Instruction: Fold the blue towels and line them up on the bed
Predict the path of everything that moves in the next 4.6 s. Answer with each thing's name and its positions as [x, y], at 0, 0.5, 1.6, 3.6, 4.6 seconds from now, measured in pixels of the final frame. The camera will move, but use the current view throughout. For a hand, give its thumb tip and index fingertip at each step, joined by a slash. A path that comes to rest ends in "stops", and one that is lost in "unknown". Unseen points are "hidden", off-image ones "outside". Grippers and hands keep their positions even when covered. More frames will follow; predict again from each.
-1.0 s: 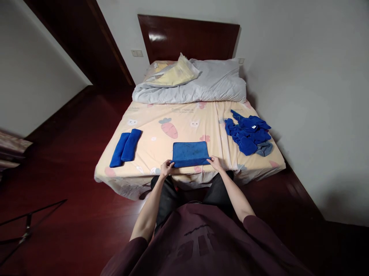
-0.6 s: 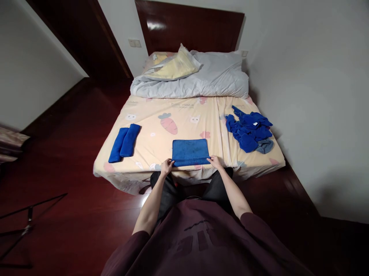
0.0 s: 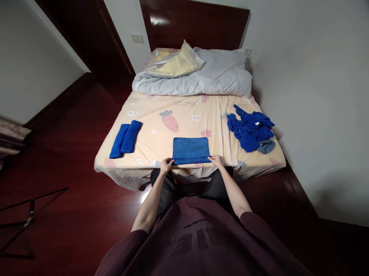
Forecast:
left hand: [174, 160]/[173, 160] [174, 159]/[173, 159] [177, 165]/[182, 158] [175, 157]/[175, 155] [178, 161]/[183, 156]
right hand: [206, 157]/[209, 159] [208, 157]/[209, 159] [205, 162]/[202, 156] [205, 156]/[207, 157] [206, 159]/[201, 155]

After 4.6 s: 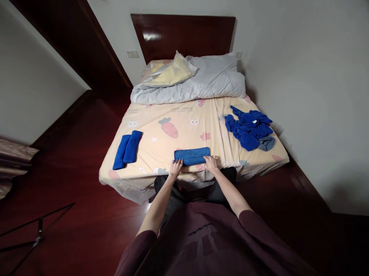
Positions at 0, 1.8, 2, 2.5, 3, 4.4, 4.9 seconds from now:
small teal-blue towel: [192, 156] [192, 161] [192, 160] [192, 160] [192, 160] [164, 146] [143, 147]
right hand: [207, 161]/[202, 158] [206, 156]/[209, 159] [205, 157]/[209, 159] [209, 168]/[208, 161] [206, 178]/[204, 169] [154, 145]/[157, 143] [128, 144]/[131, 141]

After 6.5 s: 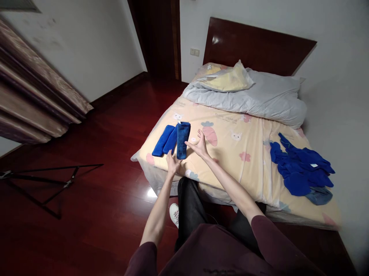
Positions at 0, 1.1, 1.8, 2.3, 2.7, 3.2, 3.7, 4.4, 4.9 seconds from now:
long royal blue towel: hidden [312, 183] [312, 183] [311, 191] [311, 198] [320, 216] [329, 226] [277, 218] [255, 198]
left hand: [181, 159]/[172, 150] [199, 200]/[204, 192] [204, 220]/[208, 220] [204, 220]/[206, 220] [205, 219]/[206, 217] [239, 221]/[242, 214] [259, 219]/[267, 213] [226, 206]/[228, 201] [219, 193]/[217, 190]
right hand: [186, 143]/[197, 130] [295, 194]/[297, 188] [296, 185]/[294, 180] unknown

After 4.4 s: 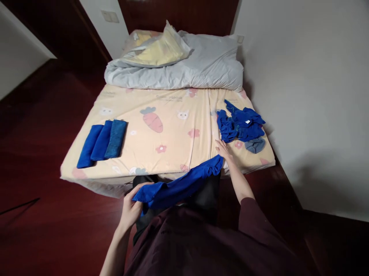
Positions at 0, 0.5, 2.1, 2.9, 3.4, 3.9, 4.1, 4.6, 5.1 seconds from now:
long royal blue towel: [179, 188] [179, 174] [157, 164] [155, 182] [159, 129] [168, 139] [170, 144] [171, 147] [173, 144]
left hand: [146, 194]/[153, 187] [143, 183]/[145, 179] [55, 150]/[56, 147] [55, 169]/[58, 169] [80, 117]/[81, 120] [116, 155]/[117, 156] [122, 164]/[125, 163] [120, 172]/[125, 170] [157, 152]/[157, 145]
right hand: [217, 147]/[216, 141] [231, 138]/[232, 136] [242, 136]/[243, 135] [243, 153]/[246, 150] [232, 119]/[235, 118] [220, 147]/[219, 147] [218, 156]/[216, 156] [223, 161]/[218, 161] [175, 150]/[172, 144]

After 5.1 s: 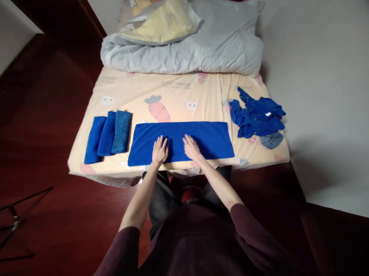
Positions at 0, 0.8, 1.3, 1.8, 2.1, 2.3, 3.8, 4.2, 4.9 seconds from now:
left hand: [167, 149]/[166, 140] [167, 150]/[167, 142] [167, 149]/[167, 141] [184, 148]/[184, 139] [157, 147]/[154, 139] [149, 147]/[146, 140] [157, 147]/[155, 139] stops
right hand: [186, 146]/[183, 140] [196, 143]/[197, 135] [219, 140]/[221, 132] [219, 141]/[220, 133] [219, 141]/[220, 132] [219, 141]/[220, 132] [219, 141]/[220, 133] [198, 137]/[198, 130] [220, 127]/[222, 121]

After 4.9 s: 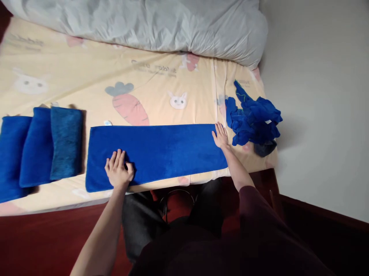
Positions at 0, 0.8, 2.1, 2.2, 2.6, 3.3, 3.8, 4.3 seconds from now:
long royal blue towel: [164, 153] [164, 153] [164, 153] [164, 153] [164, 153] [165, 153] [164, 159] [127, 215]
left hand: [130, 163]/[125, 150] [105, 185]/[90, 177] [169, 189]/[171, 186] [169, 186]/[171, 182] [168, 177]/[173, 172] [169, 177]/[171, 170] [158, 193]/[160, 192] unknown
right hand: [214, 131]/[216, 123] [229, 170]/[229, 161] [209, 197]/[207, 189] [208, 197]/[207, 189] [193, 167]/[189, 161] [167, 125]/[168, 125] [167, 116]/[167, 114] [223, 144]/[216, 115]

